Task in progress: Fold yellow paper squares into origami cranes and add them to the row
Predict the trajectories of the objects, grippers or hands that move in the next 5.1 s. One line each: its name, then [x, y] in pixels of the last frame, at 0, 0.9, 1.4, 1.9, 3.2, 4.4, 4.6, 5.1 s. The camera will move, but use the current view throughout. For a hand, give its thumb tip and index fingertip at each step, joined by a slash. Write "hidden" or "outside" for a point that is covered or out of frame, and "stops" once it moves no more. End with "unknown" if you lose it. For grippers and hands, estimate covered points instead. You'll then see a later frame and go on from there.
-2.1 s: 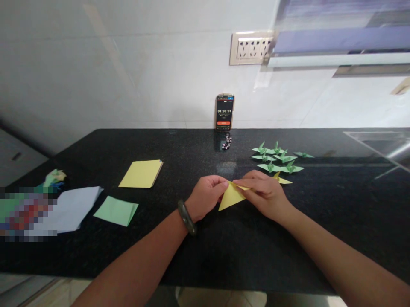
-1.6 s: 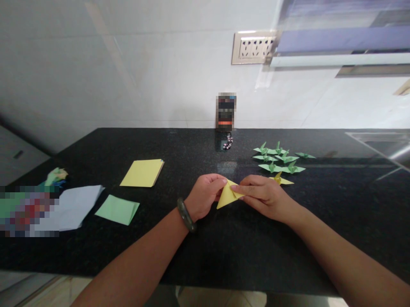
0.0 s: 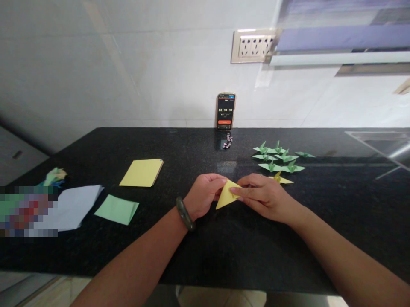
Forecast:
left hand: [230, 183]/[232, 185] [230, 181]/[231, 184] [229, 180]/[230, 185] [234, 182]/[229, 186] [236, 188]/[234, 191] [231, 184]/[229, 188] [231, 184]/[229, 189] [239, 195]/[234, 191]
right hand: [242, 197]/[228, 192] [244, 196]/[232, 195] [244, 196]/[232, 194] [241, 198]/[231, 198] [233, 194]/[242, 204] [238, 198]/[243, 204] [239, 199]/[248, 202] [239, 190]/[242, 197]

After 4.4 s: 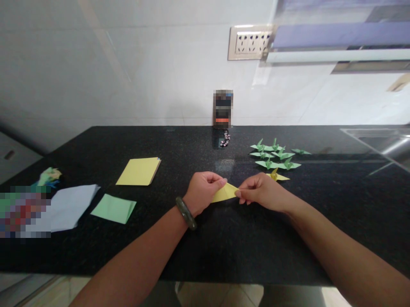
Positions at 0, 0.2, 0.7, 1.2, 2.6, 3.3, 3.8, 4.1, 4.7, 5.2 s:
folded yellow origami paper: [224, 192] [225, 192] [229, 188] [237, 200] [231, 197] [226, 184] [225, 186] [231, 191] [234, 201] [237, 186]
left hand: [229, 181]/[226, 185] [229, 181]/[226, 187] [236, 192]/[232, 188] [239, 203]/[232, 186] [233, 185]/[229, 189] [222, 173]/[221, 181] [225, 175]/[224, 183] [228, 180]/[227, 187] [236, 188]/[230, 177] [229, 184]/[227, 195]
right hand: [236, 195]/[240, 201] [237, 196]/[245, 199] [236, 187]/[239, 194] [229, 189]/[238, 195] [233, 186]/[236, 195] [244, 173]/[244, 182] [233, 182]/[240, 190] [226, 192]/[235, 197] [231, 190]/[234, 194] [237, 178]/[239, 184]

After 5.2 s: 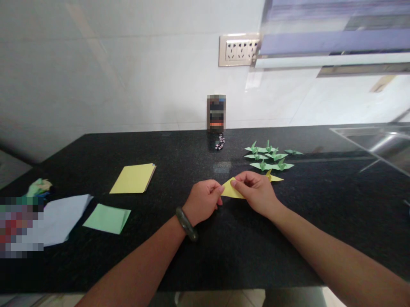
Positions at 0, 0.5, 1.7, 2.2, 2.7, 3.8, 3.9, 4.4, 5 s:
folded yellow origami paper: [233, 189] [234, 186] [218, 190] [231, 190] [229, 190] [229, 190] [229, 191] [227, 190] [230, 189]
left hand: [224, 188]/[223, 199] [222, 186]/[218, 197] [221, 179]/[219, 185] [226, 185]/[224, 191] [223, 186]/[224, 189] [223, 183]/[226, 188] [223, 183]/[228, 188] [221, 182]/[227, 187] [224, 184]/[229, 190]
right hand: [231, 182]/[234, 187] [235, 177]/[237, 182] [227, 188]/[233, 197] [242, 174]/[235, 182] [232, 184]/[229, 179] [230, 185]/[227, 182] [230, 185]/[226, 182] [229, 190]/[226, 184] [228, 194]/[226, 184]

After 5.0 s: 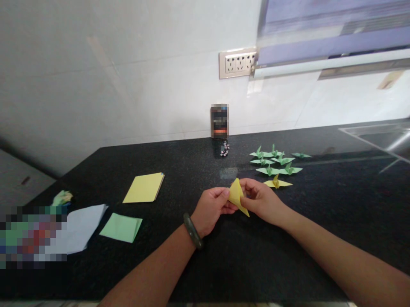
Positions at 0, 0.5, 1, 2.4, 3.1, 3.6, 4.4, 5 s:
folded yellow origami paper: [238, 195] [242, 196] [241, 205] [237, 194] [236, 195] [237, 197] [240, 192] [240, 193]
left hand: [231, 190]/[237, 196] [231, 189]/[243, 202] [231, 191]/[239, 199] [243, 203]/[242, 210] [242, 203]/[241, 207] [236, 194]/[232, 202] [240, 200]/[237, 202] [240, 197]/[239, 208]
right hand: [236, 200]/[233, 191] [242, 196]/[240, 197] [241, 199]/[234, 201] [236, 196]/[241, 198] [239, 191]/[240, 198] [239, 192]/[240, 198] [242, 186]/[245, 194] [241, 186]/[244, 193]

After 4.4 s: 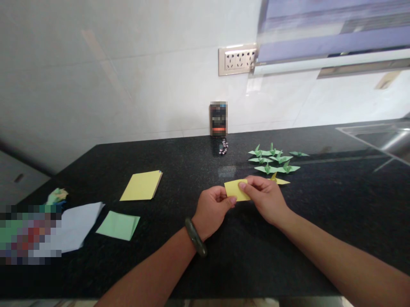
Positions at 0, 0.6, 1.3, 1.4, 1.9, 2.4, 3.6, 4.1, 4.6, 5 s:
folded yellow origami paper: [238, 190] [238, 191] [241, 193] [242, 195] [243, 203] [232, 181] [233, 194] [234, 193] [234, 197] [234, 198]
left hand: [238, 198]/[235, 200] [238, 195]/[237, 205] [238, 197]/[234, 210] [241, 201]/[237, 213] [238, 200]/[237, 208] [234, 190]/[233, 192] [234, 191]/[235, 191] [228, 186]/[235, 188] [228, 188]/[235, 192] [229, 188]/[234, 192]
right hand: [240, 184]/[243, 192] [239, 184]/[242, 191] [240, 183]/[243, 181] [236, 190]/[240, 190] [236, 189]/[238, 192] [236, 186]/[242, 188] [238, 190]/[234, 189] [243, 192]/[230, 189] [244, 198]/[230, 200] [243, 200]/[229, 199]

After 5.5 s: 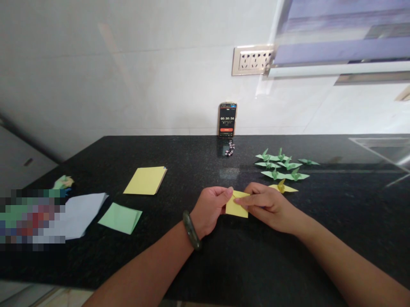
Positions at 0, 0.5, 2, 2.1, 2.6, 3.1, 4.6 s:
folded yellow origami paper: [237, 204] [236, 203] [238, 200] [240, 198] [242, 201] [235, 190] [233, 192]
left hand: [238, 189]/[241, 198] [239, 193]/[238, 197] [235, 190]/[233, 193] [235, 192]/[234, 196] [240, 200]/[242, 204] [233, 190]/[236, 196] [232, 191]/[234, 198]
right hand: [246, 206]/[232, 204] [245, 205]/[233, 205] [240, 198]/[245, 203] [242, 191]/[247, 199] [248, 189]/[242, 191] [247, 196]/[247, 192] [248, 202]/[239, 199]

